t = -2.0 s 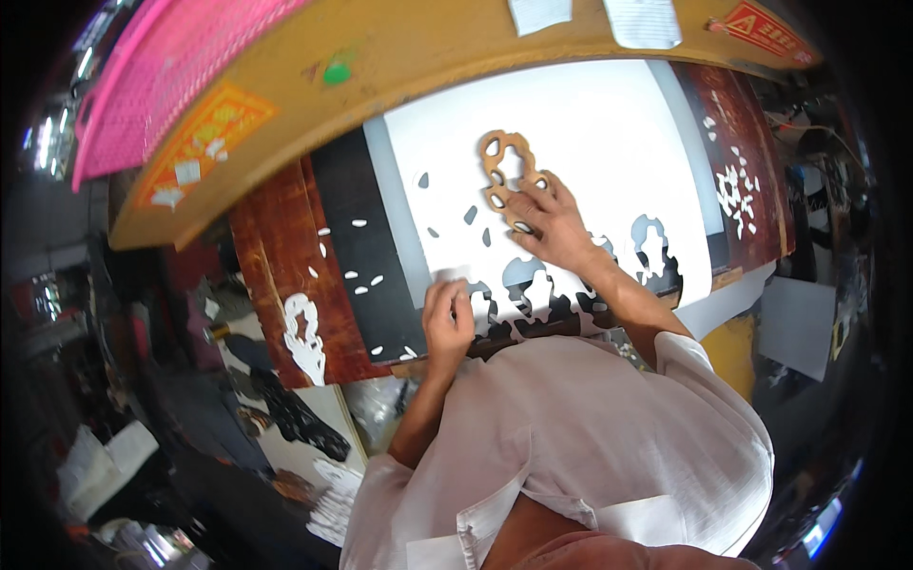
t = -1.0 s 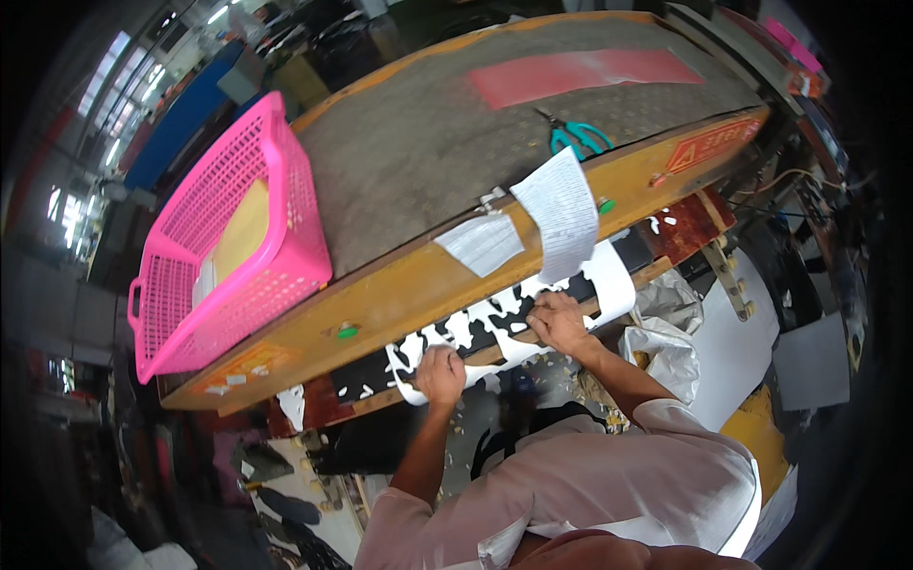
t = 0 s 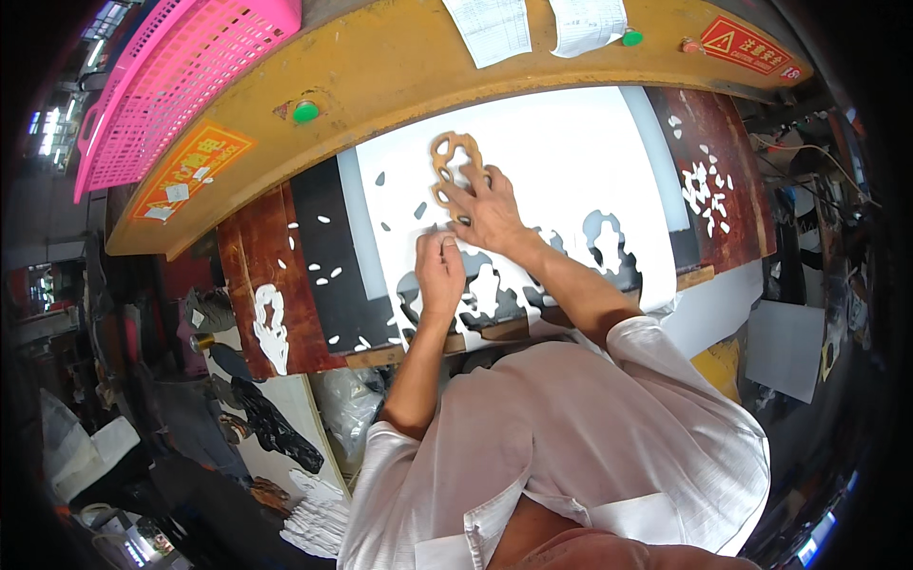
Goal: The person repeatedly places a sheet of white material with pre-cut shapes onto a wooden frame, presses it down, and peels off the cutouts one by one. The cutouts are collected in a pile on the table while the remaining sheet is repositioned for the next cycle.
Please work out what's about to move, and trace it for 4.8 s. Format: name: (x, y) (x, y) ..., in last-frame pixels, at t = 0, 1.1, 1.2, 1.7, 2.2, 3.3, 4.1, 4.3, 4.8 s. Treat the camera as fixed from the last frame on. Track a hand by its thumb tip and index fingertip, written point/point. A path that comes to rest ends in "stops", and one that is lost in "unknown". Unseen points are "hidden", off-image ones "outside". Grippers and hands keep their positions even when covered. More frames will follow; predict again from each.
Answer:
wooden cutting die: (458, 174) (542, 224) (546, 238) hidden hidden (636, 381) (602, 411) (605, 413) (611, 410)
large white perforated sheet: (521, 199) (537, 274) (541, 284) (545, 317) (548, 311) (541, 357) stops
red-brown sliding press board with cutting mats: (499, 214) (518, 282) (528, 293) (535, 309) (536, 307) (529, 356) stops
white openwork cutout: hidden hidden hidden hidden hidden (629, 388) (593, 429) (596, 421) (548, 414)
left hand: (451, 244)/(450, 239) (480, 282)/(478, 279) (502, 316)/(498, 312) (507, 331)/(499, 328) (509, 342)/(503, 339) (555, 423)/(550, 427) (583, 457)/(587, 421) (539, 451)/(541, 427) (486, 437)/(492, 437)
right hand: (458, 225)/(452, 188) (559, 254)/(561, 225) (619, 259)/(629, 233) (615, 337)/(617, 328) (615, 347)/(613, 342) (627, 402)/(635, 378) (608, 421)/(613, 392) (612, 418)/(615, 389) (633, 411)/(623, 382)

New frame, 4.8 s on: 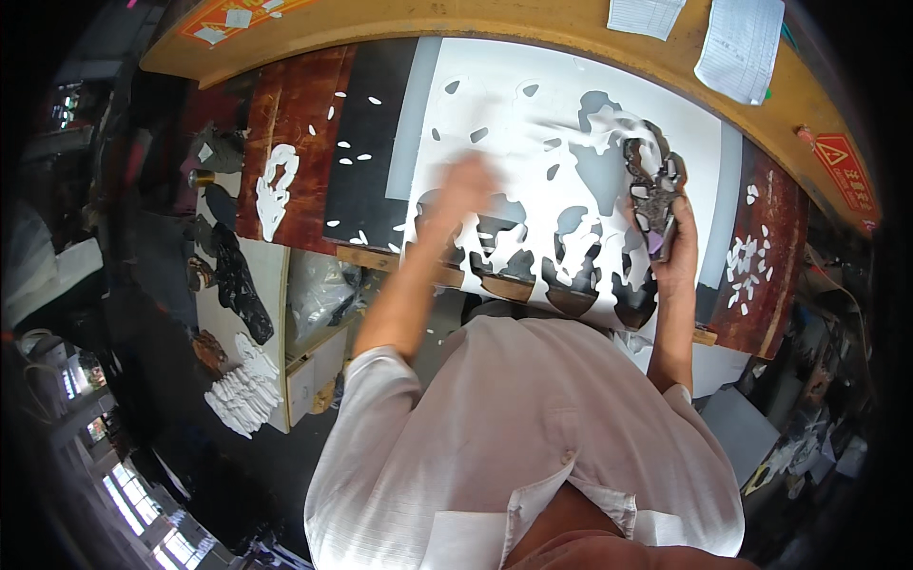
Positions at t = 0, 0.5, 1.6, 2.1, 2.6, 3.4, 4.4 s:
wooden cutting die: (652, 185) (659, 182) (725, 247) (733, 219) (654, 141) hidden (653, 156)
large white perforated sheet: (564, 171) (564, 171) (564, 171) (564, 171) (564, 171) (546, 237) (554, 189)
red-brown sliding press board with cutting mats: (542, 171) (542, 171) (542, 171) (542, 171) (542, 171) (540, 231) (544, 191)
white openwork cutout: (585, 135) (394, 164) (370, 177) stops
left hand: (487, 184)/(492, 193) (382, 220)/(387, 221) (643, 246)/(661, 230) (666, 297)/(679, 286) (496, 253)/(501, 252) (510, 238)/(495, 245) (516, 278)/(505, 277)
right hand: (676, 200)/(661, 178) (688, 194)/(665, 175) (703, 284)/(725, 262) (712, 259)/(734, 237) (649, 191)/(659, 167) (663, 296)/(666, 281) (638, 188)/(661, 158)

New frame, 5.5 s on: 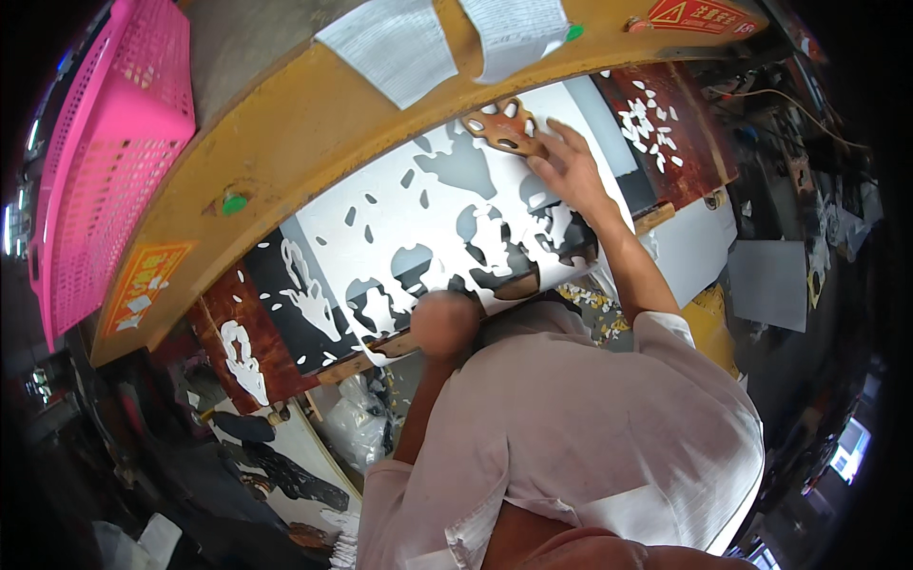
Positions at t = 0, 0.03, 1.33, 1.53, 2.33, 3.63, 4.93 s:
wooden cutting die: (505, 128) (507, 131) hidden hidden (675, 226) (610, 236) hidden
large white perforated sheet: (449, 214) (454, 221) (494, 260) (508, 281) (518, 325) (518, 325) (543, 402)
red-brown sliding press board with cutting mats: (442, 221) (447, 228) (492, 264) (505, 283) (512, 325) (512, 325) (531, 397)
left hand: (463, 298)/(457, 305) (462, 297)/(456, 305) (450, 294)/(444, 305) (484, 339)/(479, 348) (598, 349)/(590, 355) (590, 344)/(583, 351) (584, 381)/(580, 376)
right hand: (533, 160)/(532, 134) (543, 166)/(542, 141) (590, 243)/(593, 237) (611, 281)/(611, 270) (693, 249)/(681, 224) (610, 284)/(609, 267) (641, 365)/(651, 352)

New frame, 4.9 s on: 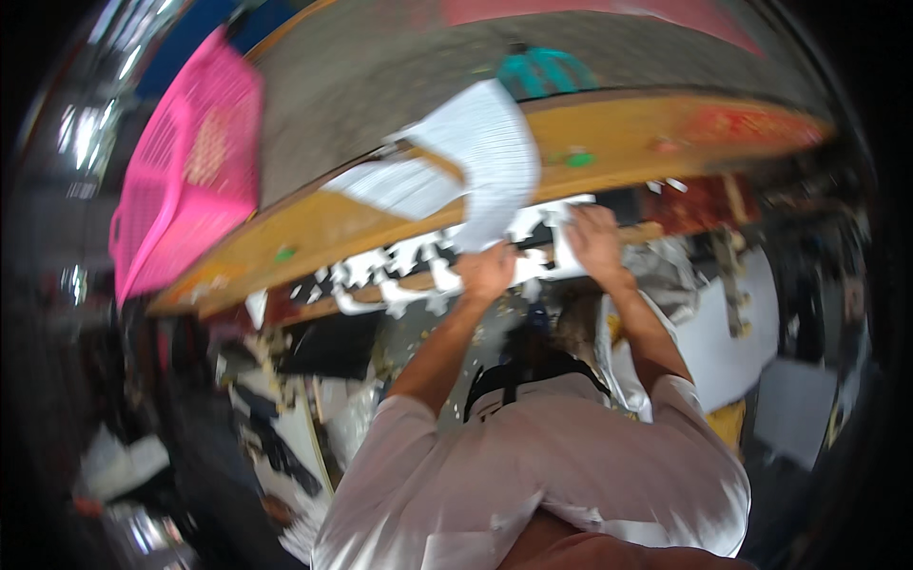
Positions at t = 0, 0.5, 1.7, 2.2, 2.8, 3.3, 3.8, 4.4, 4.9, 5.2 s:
wooden cutting die: hidden hidden (658, 166) (677, 217) (642, 178) (658, 175) stops
large white perforated sheet: (456, 264) (453, 282) (460, 208) stops
red-brown sliding press board with cutting mats: (449, 264) (450, 283) (459, 219) stops
white openwork cutout: hidden hidden (542, 213) (542, 213) (542, 213) (542, 213) (461, 92) (339, 167) (386, 205) (396, 216)
left hand: (509, 256)/(505, 249) (516, 271)/(511, 271) (540, 295)/(543, 280) (532, 294)/(536, 279) (522, 270)/(524, 253) (581, 222)/(575, 185) (411, 84)/(416, 102) (286, 164)/(308, 159) (360, 211)/(388, 219) (373, 228)/(399, 235)
right hand: (569, 229)/(575, 206) (577, 255)/(584, 254) (665, 150)/(652, 146) (697, 204)/(680, 205) (626, 216)/(628, 198) (603, 218)/(607, 228) (603, 213)/(598, 220) (595, 185)/(600, 170) (401, 232)/(411, 234) (412, 232)/(414, 236)

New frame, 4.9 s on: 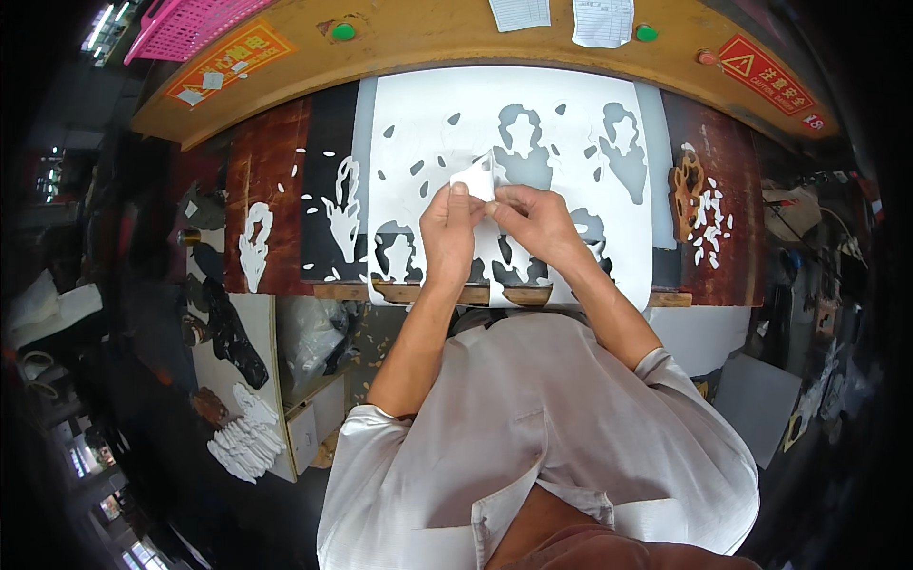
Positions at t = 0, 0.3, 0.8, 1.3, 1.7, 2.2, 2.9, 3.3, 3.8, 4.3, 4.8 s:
white openwork cutout: (475, 177) (486, 190) (435, 174) (467, 227) (486, 226) (489, 234) (414, 233) (383, 175) (262, 224) (258, 238) (258, 238)
left hand: (458, 183)/(479, 192) (471, 202)/(486, 207) (382, 183)/(408, 168) (503, 279)/(507, 270) (423, 217)/(437, 232) (467, 232)/(473, 245) (400, 223)/(407, 231) (326, 233)/(334, 222) (248, 258)/(257, 249) (356, 235)/(358, 235) (362, 236)/(370, 232)
right hand: (494, 209)/(496, 207) (504, 211)/(499, 211) (517, 242)/(522, 249) (475, 194)/(464, 200) (491, 198)/(478, 195) (480, 227)/(477, 220) (393, 221)/(394, 217) (374, 167)/(378, 175) (259, 188)/(264, 184) (365, 173)/(354, 157) (355, 226)/(348, 220)

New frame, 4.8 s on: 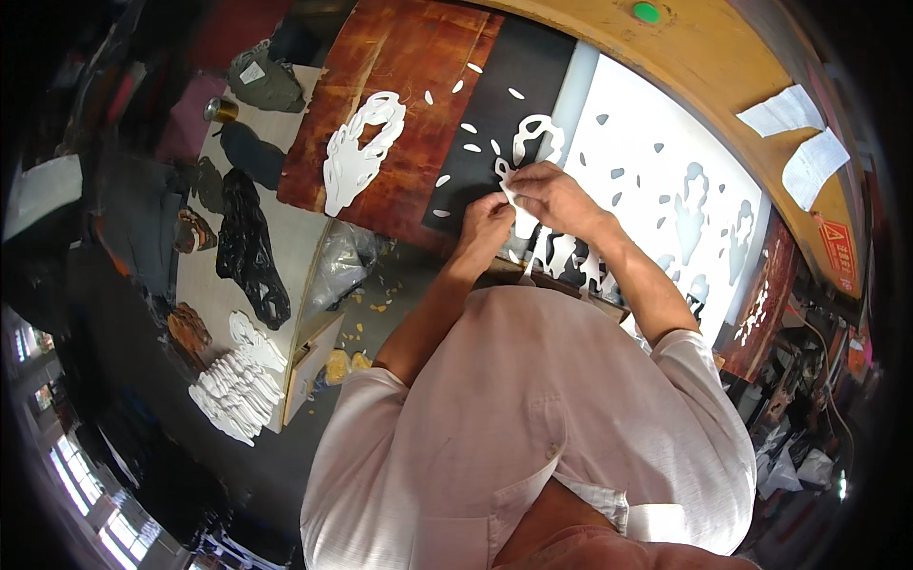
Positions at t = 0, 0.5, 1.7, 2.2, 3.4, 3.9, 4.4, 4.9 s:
white openwork cutout: (528, 168) (527, 195) (534, 201) (526, 202) (373, 143) stops
left hand: (513, 209)/(520, 207) (497, 213)/(503, 210) (536, 182)/(531, 187) (505, 237)/(477, 210) (616, 248)/(607, 243) (624, 256)/(619, 256) (702, 289)/(707, 258) (680, 190)/(673, 182)
right hand: (522, 199)/(512, 188) (506, 188)/(508, 193) (542, 170)/(537, 167) (553, 172)/(544, 165) (667, 233)/(671, 229) (671, 247)/(673, 226) (712, 254)/(704, 258) (712, 256)/(704, 251)

